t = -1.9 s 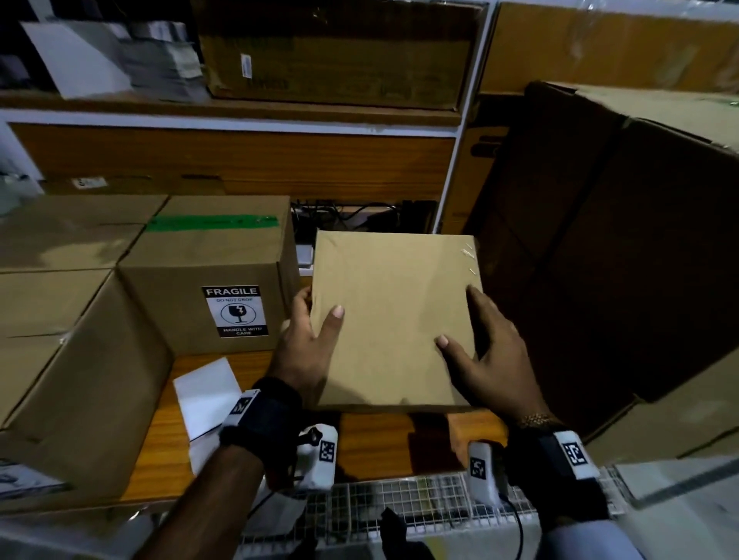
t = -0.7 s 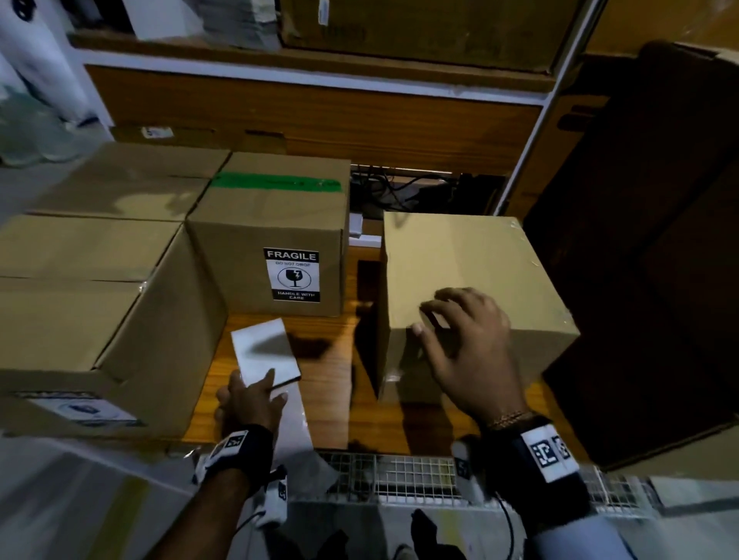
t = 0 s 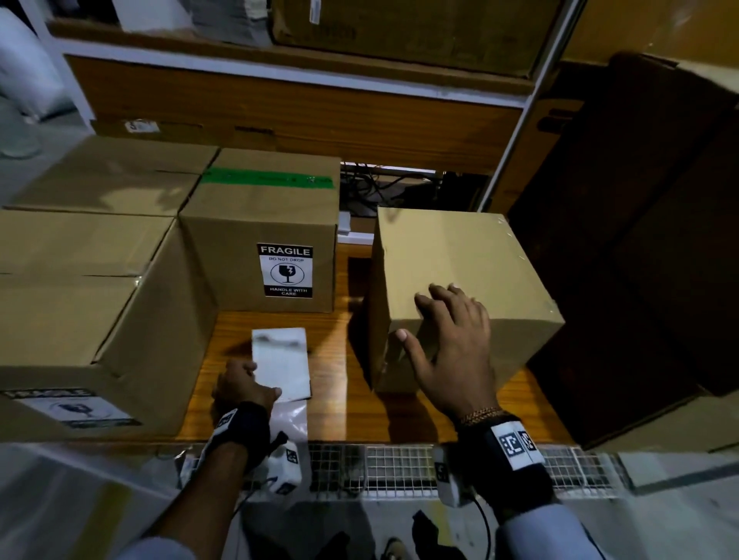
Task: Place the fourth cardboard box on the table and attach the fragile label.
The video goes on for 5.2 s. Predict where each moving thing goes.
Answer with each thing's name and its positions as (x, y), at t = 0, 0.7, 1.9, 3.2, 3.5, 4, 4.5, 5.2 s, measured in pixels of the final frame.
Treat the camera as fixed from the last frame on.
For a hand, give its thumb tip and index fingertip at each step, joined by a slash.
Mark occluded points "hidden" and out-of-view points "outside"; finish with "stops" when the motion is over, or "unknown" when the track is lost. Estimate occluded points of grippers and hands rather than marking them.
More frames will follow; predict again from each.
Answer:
folded white strip of labels: (282, 367) (293, 314) (467, 265) (416, 303) (412, 299) (418, 276) (462, 264) (469, 273)
fragile label sticker: hidden hidden (394, 313) (447, 262) (488, 237) (528, 234) (543, 236) (574, 229)
left hand: (286, 395)/(260, 374) (277, 327)/(275, 311) (369, 346)/(350, 309) (369, 292)/(360, 266) (357, 295)/(352, 272) (314, 301)/(317, 281) (426, 237)/(407, 209) (442, 268)/(424, 251)
right hand: (403, 328)/(419, 300) (367, 334)/(374, 296) (555, 202)/(542, 206) (467, 249)/(467, 260) (530, 220)/(515, 236) (571, 231)/(543, 238) (592, 230)/(568, 242) (611, 221)/(596, 230)

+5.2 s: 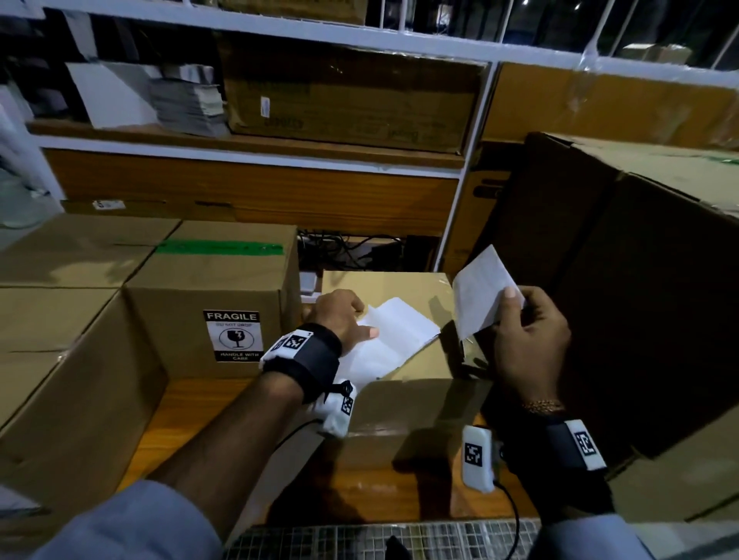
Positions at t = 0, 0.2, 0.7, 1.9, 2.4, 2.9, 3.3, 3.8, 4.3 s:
small plain cardboard box: (406, 367) (406, 367) (406, 367) (406, 367) (406, 367) (406, 367) (406, 367) (406, 367) (394, 357)
folded white strip of labels: (390, 337) (383, 341) (397, 330) (228, 395) (196, 410) stops
fragile label sticker: (483, 292) (476, 290) (469, 298) (455, 309) (432, 296) (385, 312) (395, 299) (400, 305) (459, 310)
left hand: (378, 330)/(361, 313) (364, 333)/(349, 320) (422, 344)/(379, 321) (256, 406)/(212, 377) (278, 303)/(283, 310) (378, 272)/(375, 287) (366, 297)/(363, 280) (378, 284)/(392, 264) (358, 305)/(334, 278)
right hand: (511, 284)/(504, 292) (504, 284)/(497, 291) (499, 293)/(493, 298) (485, 304)/(479, 311) (454, 296)/(452, 297) (403, 326)/(407, 312) (391, 349)/(412, 300) (439, 293)/(441, 287) (496, 316)/(492, 325)

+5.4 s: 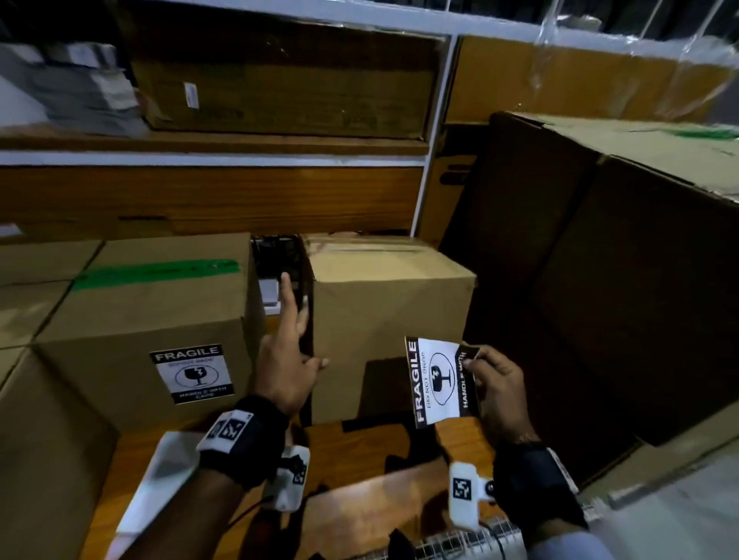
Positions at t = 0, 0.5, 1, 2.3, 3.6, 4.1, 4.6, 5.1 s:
small plain cardboard box: (387, 323) (375, 334) (379, 345) (380, 344) (382, 356) (381, 354) (386, 358) (387, 358)
fragile label sticker: (440, 380) (417, 366) (424, 341) (409, 298) (415, 304) (410, 282) (411, 291) (410, 290)
left hand: (326, 361)/(279, 273) (323, 360)/(265, 290) (323, 353)/(266, 288) (335, 332)/(313, 319) (324, 329)/(300, 298) (365, 254)/(346, 281) (387, 276)/(368, 266) (387, 277)/(364, 274)
right hand: (461, 363)/(461, 363) (449, 343)/(454, 356) (467, 324)/(466, 329) (449, 311)/(444, 303) (463, 310)/(456, 306) (443, 283)/(444, 284) stops

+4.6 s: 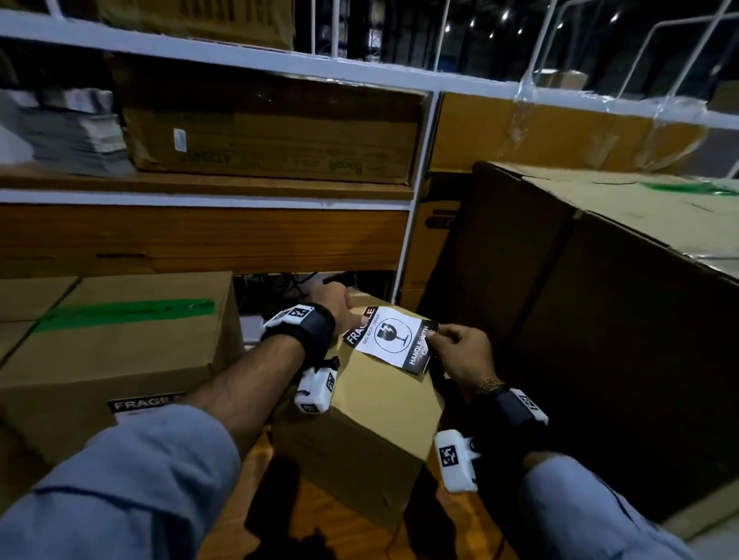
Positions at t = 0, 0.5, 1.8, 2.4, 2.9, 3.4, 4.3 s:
small plain cardboard box: (364, 410) (365, 409) (353, 420) (357, 432) (358, 451) (349, 449) (351, 444)
fragile label sticker: (391, 337) (391, 336) (428, 367) (393, 360) (394, 374) (395, 358) (389, 365)
left hand: (367, 321)/(349, 310) (367, 322)/(344, 318) (288, 349)/(280, 313) (307, 370)/(306, 316) (320, 371)/(324, 349) (356, 339)/(332, 351) (355, 342)/(334, 346)
right hand: (426, 334)/(426, 336) (426, 333)/(424, 333) (480, 390)/(470, 378) (444, 360)/(436, 358) (440, 370)/(432, 371) (443, 346)/(441, 343) (436, 347)/(436, 344)

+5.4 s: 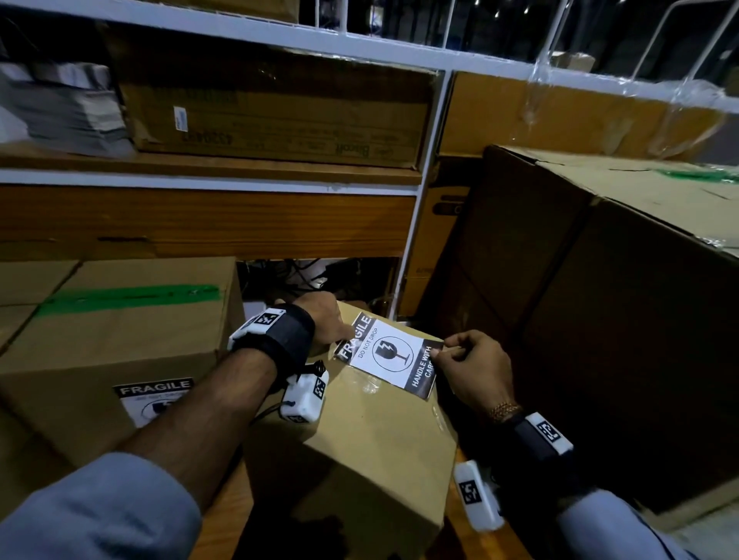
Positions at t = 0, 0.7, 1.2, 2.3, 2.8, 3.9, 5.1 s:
left hand: (356, 331)/(332, 337) (351, 335)/(332, 331) (353, 335)/(333, 330) (357, 350)/(381, 332) (385, 372)/(372, 317) (356, 354)/(358, 313) (344, 349)/(356, 312)
right hand: (434, 349)/(448, 348) (430, 348)/(449, 341) (429, 348)/(449, 343) (429, 363)/(431, 344) (424, 384)/(433, 346) (410, 403)/(407, 397) (385, 393)/(373, 361)

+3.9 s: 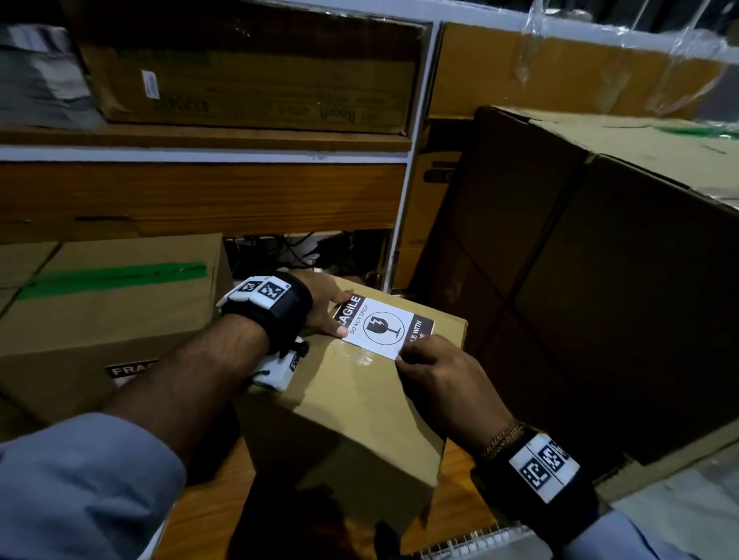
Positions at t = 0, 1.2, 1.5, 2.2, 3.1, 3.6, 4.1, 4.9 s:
left hand: (350, 326)/(350, 285) (338, 321)/(348, 285) (340, 322)/(349, 285) (358, 320)/(345, 296) (373, 317)/(351, 290) (350, 328)/(351, 285) (371, 334)/(383, 318) (377, 332)/(374, 304)
right hand: (404, 372)/(402, 366) (379, 363)/(366, 332) (372, 363)/(352, 335) (379, 362)/(357, 336) (416, 345)/(423, 321) (405, 346)/(409, 311) (406, 349)/(408, 320) (415, 349)/(424, 335)

